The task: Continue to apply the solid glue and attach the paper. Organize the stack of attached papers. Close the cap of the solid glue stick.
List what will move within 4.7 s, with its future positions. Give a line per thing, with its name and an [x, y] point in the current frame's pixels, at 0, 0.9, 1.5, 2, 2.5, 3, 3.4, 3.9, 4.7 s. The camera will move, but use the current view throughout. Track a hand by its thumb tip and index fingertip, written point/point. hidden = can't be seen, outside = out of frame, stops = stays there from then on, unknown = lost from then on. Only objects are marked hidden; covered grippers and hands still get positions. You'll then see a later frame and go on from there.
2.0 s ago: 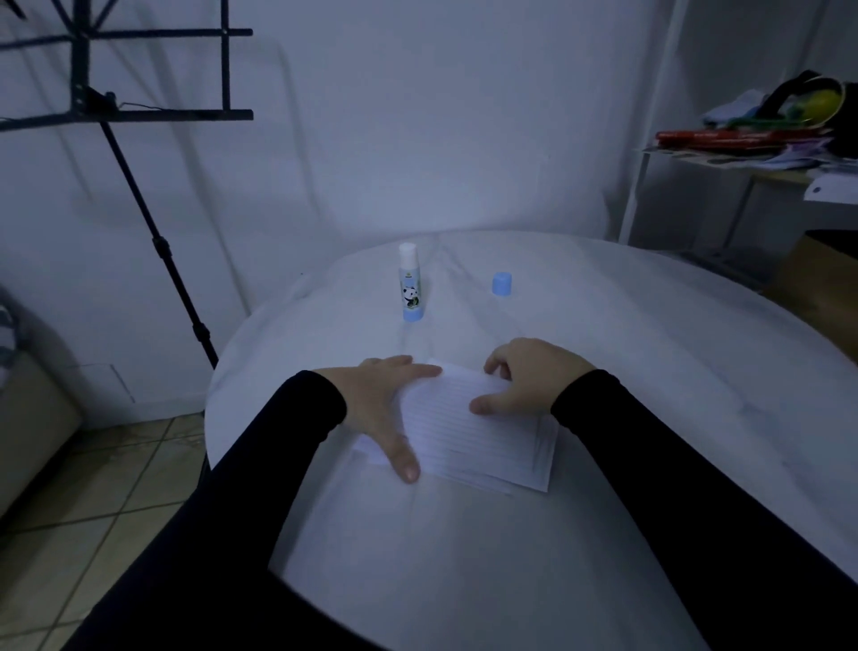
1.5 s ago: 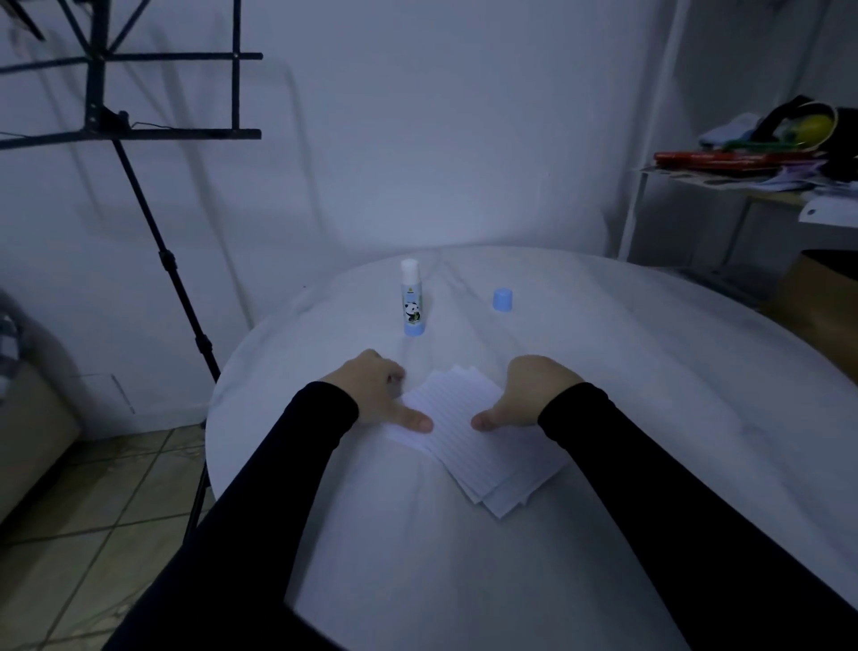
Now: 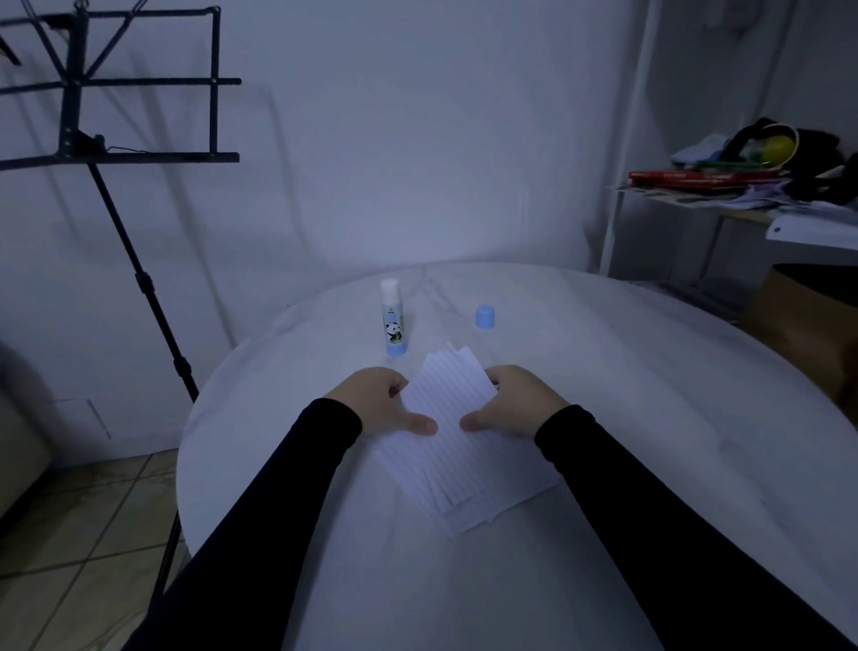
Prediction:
stack of white lined papers: [456, 440] [465, 393] [476, 367] [502, 380] [506, 366] [516, 360] [555, 359] stops
glue stick with panda label: [393, 318] [393, 318] [393, 318] [393, 318] [396, 312] [427, 310] [427, 308] [409, 305] [470, 331]
left hand: [435, 424]/[406, 403] [443, 366]/[448, 376] [448, 357]/[443, 321] [432, 353]/[399, 336] [410, 324]/[395, 319] [440, 322]/[429, 314] [442, 321]/[432, 310] [425, 315]/[413, 308] [477, 362]/[464, 341]
right hand: [460, 422]/[470, 399] [471, 373]/[485, 357] [510, 358]/[511, 327] [530, 364]/[549, 341] [534, 353]/[550, 330] [544, 347]/[556, 343] [484, 316]/[491, 301] [468, 315]/[462, 312] [472, 326]/[469, 325]

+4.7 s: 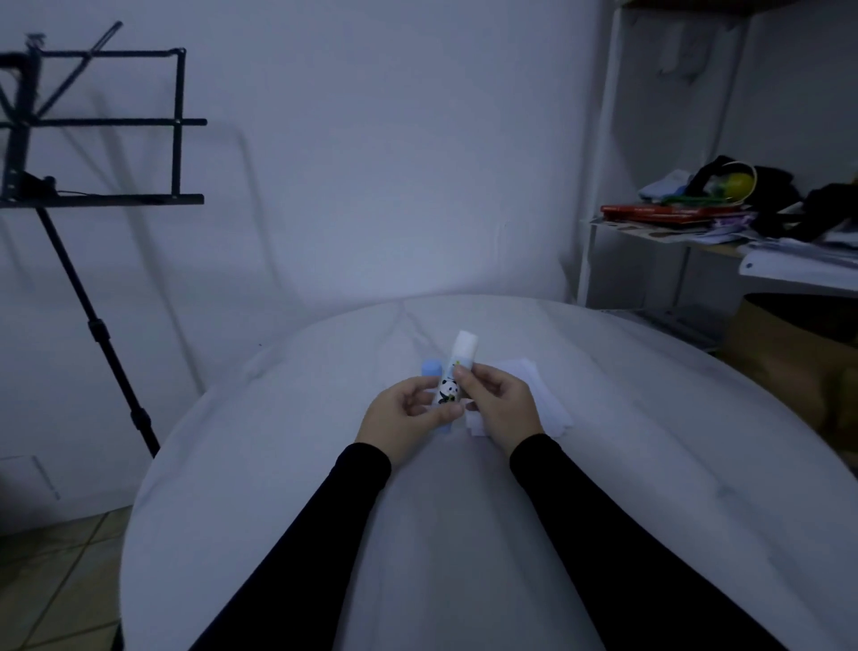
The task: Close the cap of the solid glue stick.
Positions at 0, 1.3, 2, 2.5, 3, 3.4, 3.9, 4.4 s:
left hand: [461, 410]/[447, 387] [447, 408]/[440, 415] [448, 414]/[443, 420] [454, 426]/[441, 412] [442, 404]/[446, 414] [446, 419]/[434, 402] [439, 406]/[438, 404] [438, 408]/[440, 408]

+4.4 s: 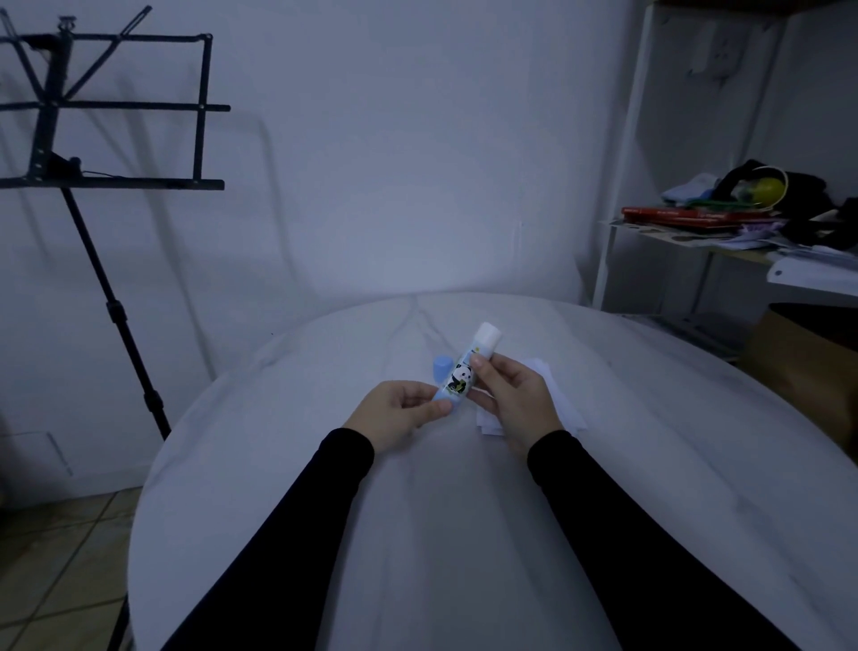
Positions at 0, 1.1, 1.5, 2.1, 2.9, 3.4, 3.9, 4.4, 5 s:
glue stick with panda label: [466, 366] [469, 366] [466, 366] [461, 370] [481, 373] [486, 372] [474, 379] [455, 394] [448, 398]
blue glue stick cap: [442, 368] [442, 368] [442, 368] [442, 368] [442, 368] [444, 362] [425, 348] [441, 332] [447, 344]
left hand: [450, 404]/[452, 405] [457, 404]/[445, 394] [451, 400]/[452, 414] [452, 416]/[451, 398] [428, 375]/[428, 365] [452, 366]/[447, 350] [420, 343]/[416, 335] [442, 329]/[443, 311] [450, 338]/[456, 322]
right hand: [472, 359]/[462, 358] [474, 357]/[465, 357] [473, 357]/[462, 357] [465, 362]/[458, 361] [485, 362]/[480, 361] [491, 361]/[486, 358] [474, 368]/[471, 370] [449, 385]/[452, 375] [442, 390]/[442, 375]

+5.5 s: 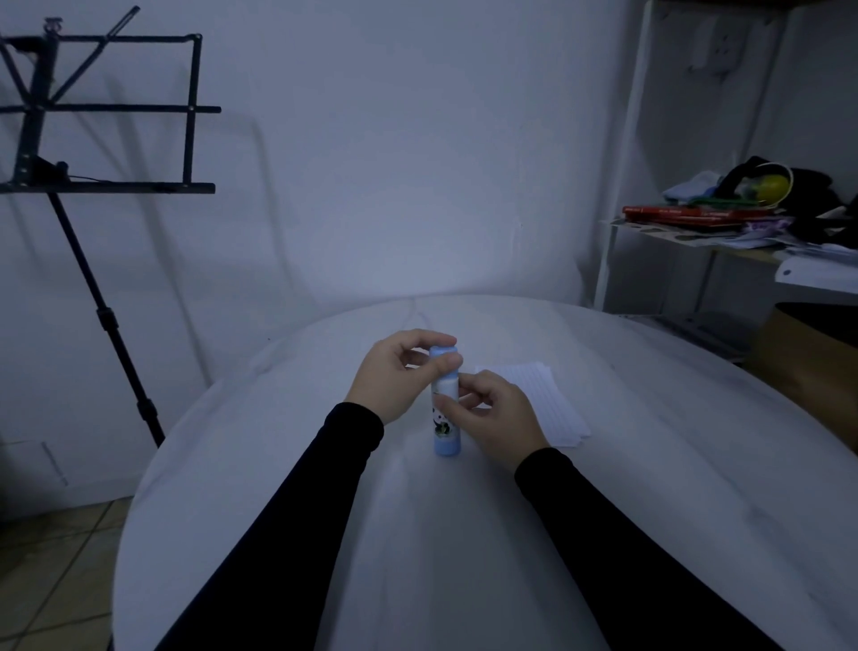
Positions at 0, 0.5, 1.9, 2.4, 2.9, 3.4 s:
left hand: [456, 353]/[458, 344] [458, 354]/[450, 351] [446, 359]/[449, 358] [444, 372]/[444, 351] [453, 427]/[455, 391] [461, 413]/[456, 385]
right hand: [437, 399]/[437, 388] [434, 400]/[434, 390] [434, 399]/[439, 390] [432, 403]/[435, 388] [447, 414]/[443, 384] [502, 430]/[516, 398]

